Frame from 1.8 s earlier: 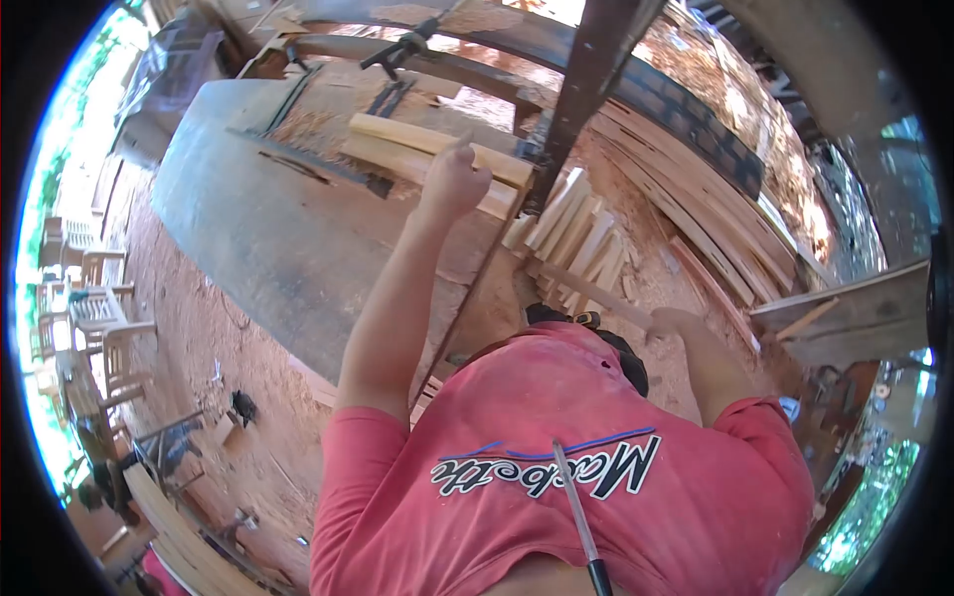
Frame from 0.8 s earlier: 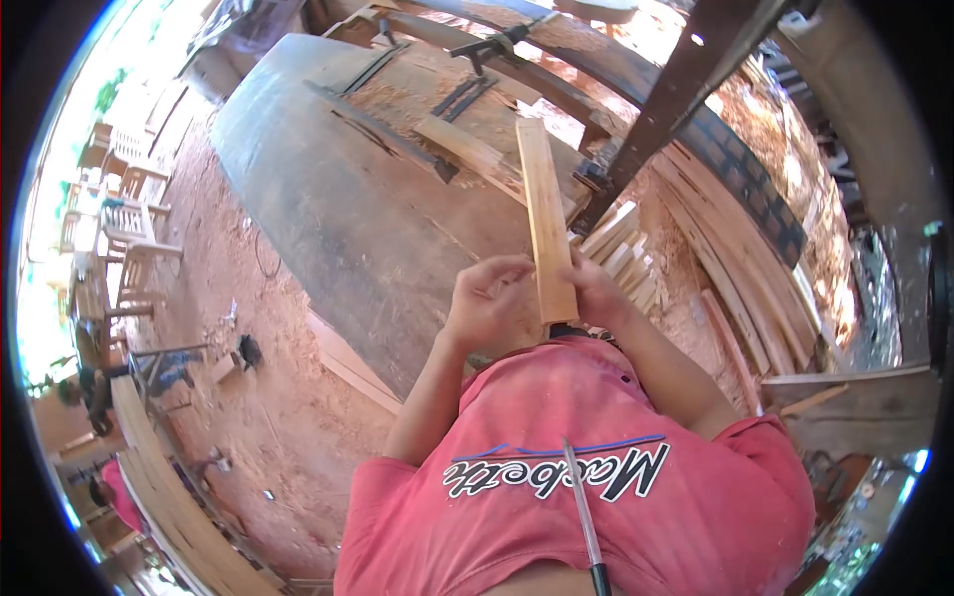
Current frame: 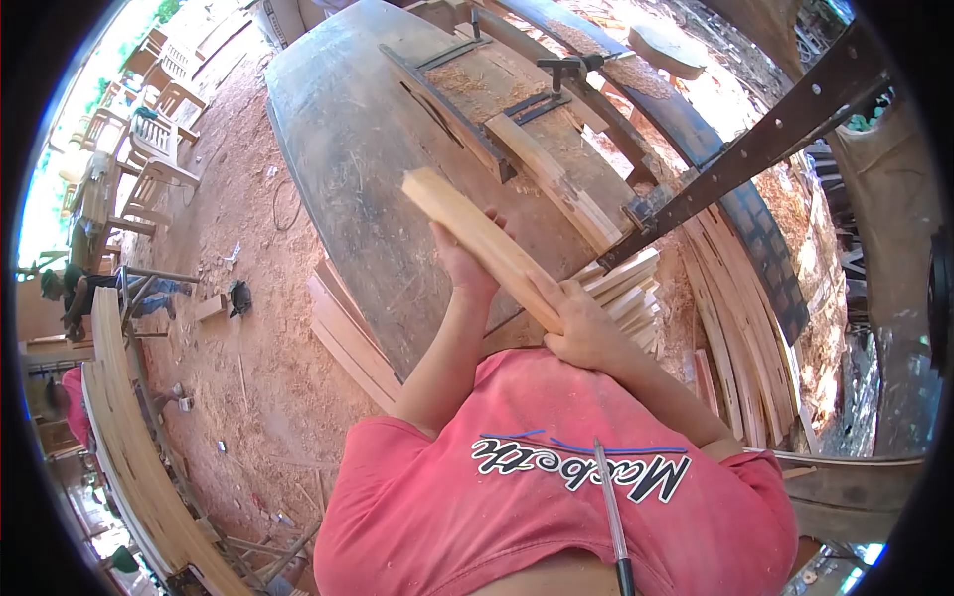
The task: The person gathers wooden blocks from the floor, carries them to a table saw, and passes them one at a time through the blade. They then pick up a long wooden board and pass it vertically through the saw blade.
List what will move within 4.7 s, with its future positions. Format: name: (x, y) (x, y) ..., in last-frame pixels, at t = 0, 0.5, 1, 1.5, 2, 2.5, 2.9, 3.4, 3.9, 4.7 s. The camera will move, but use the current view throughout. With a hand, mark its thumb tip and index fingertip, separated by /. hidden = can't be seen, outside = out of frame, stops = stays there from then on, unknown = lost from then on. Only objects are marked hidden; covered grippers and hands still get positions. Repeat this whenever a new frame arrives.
short yellowish wooden block: (489, 246) (510, 216) (501, 196) (485, 180) (477, 171) (471, 153) (449, 108) (426, 69) (416, 55) (534, 196)
left hand: (439, 222)/(483, 208) (502, 211)/(496, 207) (501, 194)/(504, 206) (489, 180)/(495, 185) (483, 172)/(491, 177) (462, 155)/(473, 163) (443, 129)/(440, 118) (433, 104)/(442, 99) (432, 95)/(443, 94) (539, 211)/(532, 193)
right hand: (549, 336)/(537, 271) (550, 300)/(555, 253) (547, 273)/(543, 227) (527, 252)/(526, 207) (519, 241)/(517, 199) (513, 198)/(513, 169) (452, 82)/(465, 75) (396, 12)/(417, 9) (377, 2)/(396, 5) (632, 217)/(625, 173)

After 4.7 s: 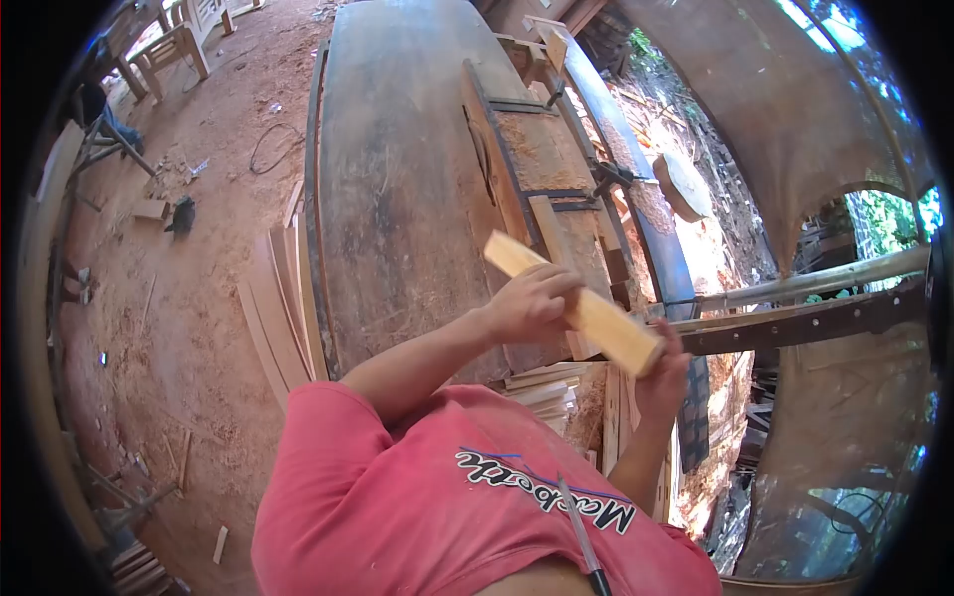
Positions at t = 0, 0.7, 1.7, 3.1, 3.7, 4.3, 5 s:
short yellowish wooden block: (577, 304) (518, 270) (508, 241) (524, 146) (517, 109) (519, 277) (534, 337)
left hand: (571, 316)/(574, 300) (520, 282)/(510, 281) (513, 246)/(512, 253) (510, 173)/(519, 179) (508, 152)/(513, 152) (513, 284)/(508, 289) (521, 321)/(498, 355)
right hand: (645, 356)/(649, 316) (529, 364)/(544, 318) (521, 327)/(532, 284) (563, 105)/(576, 124) (540, 36)/(555, 49) (537, 365)/(552, 352) (572, 407)/(558, 399)

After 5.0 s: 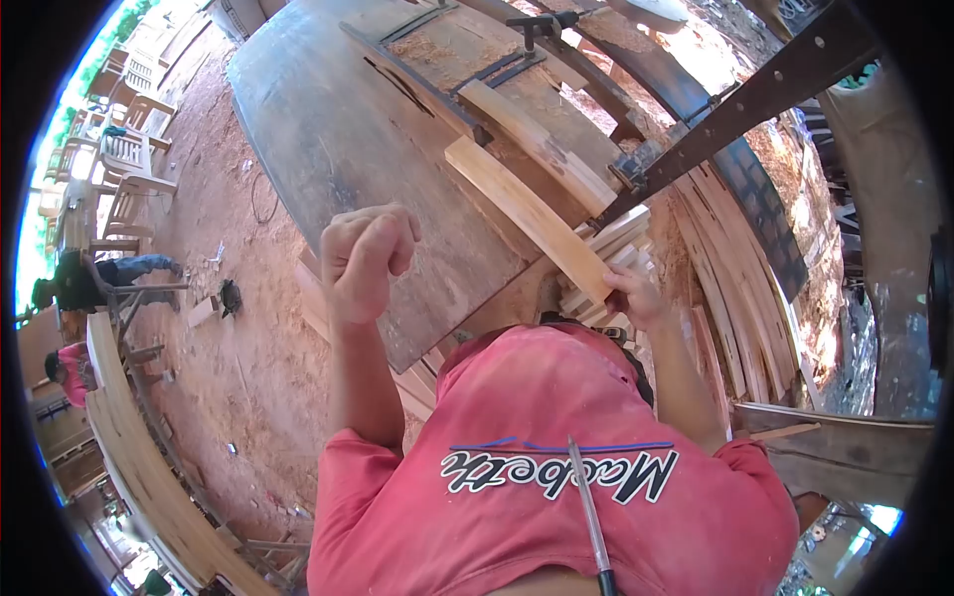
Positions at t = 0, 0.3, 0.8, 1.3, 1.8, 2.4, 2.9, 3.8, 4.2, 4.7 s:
short yellowish wooden block: (532, 216) (547, 215) (617, 285) (641, 315) hidden hidden hidden hidden hidden hidden
short wooden block with dark marks: (540, 145) (540, 145) (540, 145) (536, 150) (505, 202) (471, 171) (469, 151) (451, 140) (444, 129) (409, 88)
left hand: (386, 221)/(399, 264) (433, 232)/(425, 273) (509, 207)/(505, 214) (569, 157)/(534, 162) (471, 186)/(521, 207) (473, 172)/(449, 170) (476, 161)/(471, 160) (460, 145)/(467, 159) (444, 145)/(455, 150) (417, 104)/(431, 114)
right hand: (607, 272)/(593, 269) (629, 265)/(607, 277) (690, 336)/(678, 317) (655, 322)/(657, 320) (590, 299)/(595, 303) (514, 243)/(518, 194) (520, 228)/(508, 183) (501, 205)/(491, 163) (499, 194)/(487, 155) (420, 71)/(431, 55)

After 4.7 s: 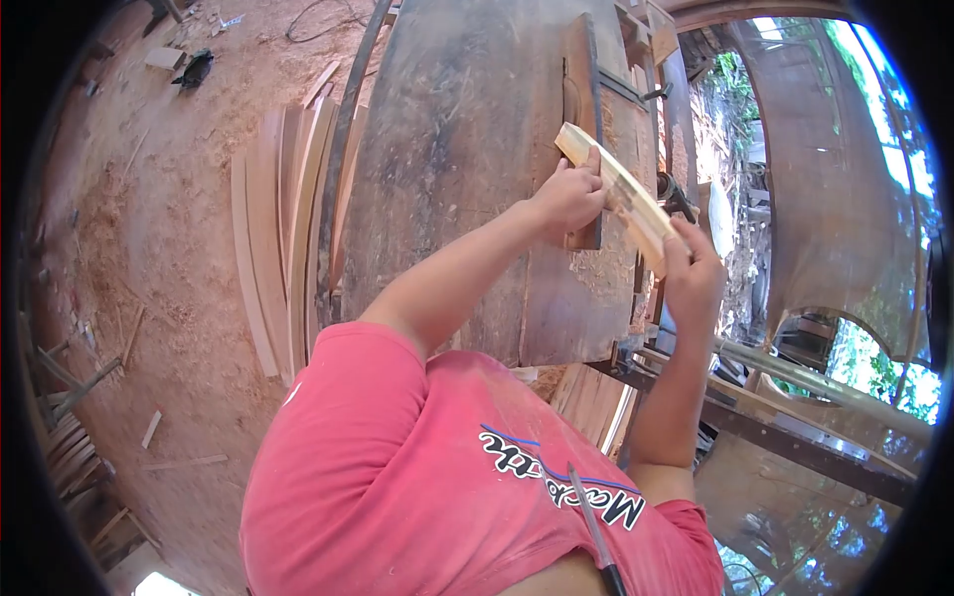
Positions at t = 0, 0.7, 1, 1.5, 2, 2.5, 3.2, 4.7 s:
short wooden block with dark marks: (622, 192) (641, 133) (642, 119) (577, 261) (608, 368) (573, 284) (571, 262) (571, 235)
left hand: (598, 195)/(588, 204) (615, 156)/(602, 140) (614, 148)/(610, 146) (562, 265)/(556, 261) (584, 378)/(588, 362) (570, 284)/(554, 276) (567, 270)/(557, 271) (566, 243)/(554, 216)
right hand: (672, 238)/(676, 222) (710, 105)/(710, 120) (705, 78)/(707, 95) (565, 347)/(592, 325) (644, 415)/(638, 392) (548, 357)/(566, 337) (547, 346)/(572, 310) (550, 324)/(571, 285)

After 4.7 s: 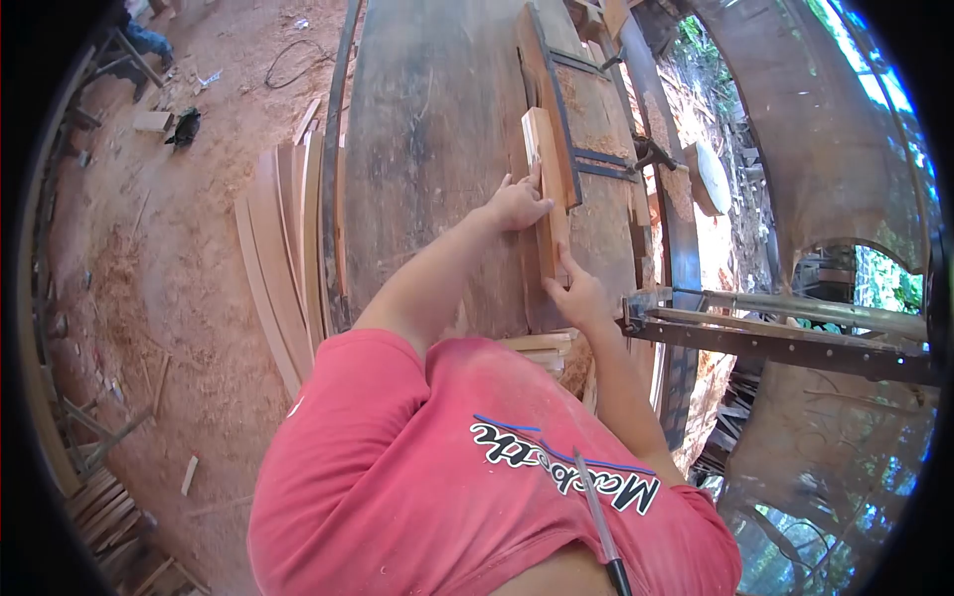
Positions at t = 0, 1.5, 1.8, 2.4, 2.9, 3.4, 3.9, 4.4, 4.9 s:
short wooden block with dark marks: (550, 194) (604, 79) (596, 113) (542, 257) (509, 260) (507, 272) (509, 312) (482, 418) (576, 378)
left hand: (550, 205)/(535, 185) (572, 101)/(550, 81) (568, 113)/(555, 109) (550, 279)/(537, 262) (502, 244)/(520, 265) (492, 248)/(514, 272) (510, 330)/(507, 316) (464, 431)/(463, 415) (534, 393)/(535, 380)
right hand: (548, 281)/(561, 242) (639, 29)/(645, 40) (644, 84)/(659, 79) (548, 350)/(568, 331) (587, 373)/(591, 358) (585, 396)/(586, 376) (527, 543)/(521, 545) (534, 536)/(532, 533) (530, 531)/(524, 528)

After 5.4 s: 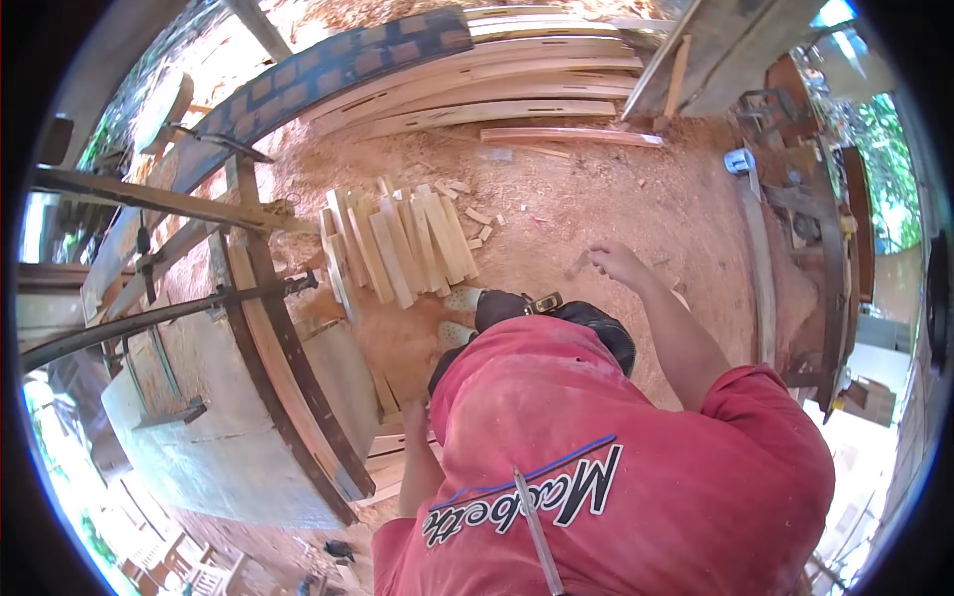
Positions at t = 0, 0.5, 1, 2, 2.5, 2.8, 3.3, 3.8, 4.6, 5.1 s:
long reddish wooden board: (574, 134) (574, 134) (574, 134) (574, 134) (583, 140) (601, 136) (663, 126) (675, 140) (637, 182) (652, 196)
left hand: (422, 395)/(427, 398) (408, 348)/(410, 344) (521, 248)/(519, 262) (652, 153)/(640, 170) (682, 188)/(681, 203) (682, 189)/(680, 205) (688, 158)/(688, 165) (688, 148)/(684, 157) (688, 219)/(678, 219) (724, 239)/(710, 253)
right hand: (590, 256)/(588, 255) (657, 319)/(658, 326) (681, 245)/(682, 252) (684, 134)/(683, 138) (638, 150)/(633, 142) (653, 149)/(644, 147) (699, 142)/(698, 153) (706, 146)/(710, 166) (651, 175)/(653, 184) (631, 213)/(628, 214)

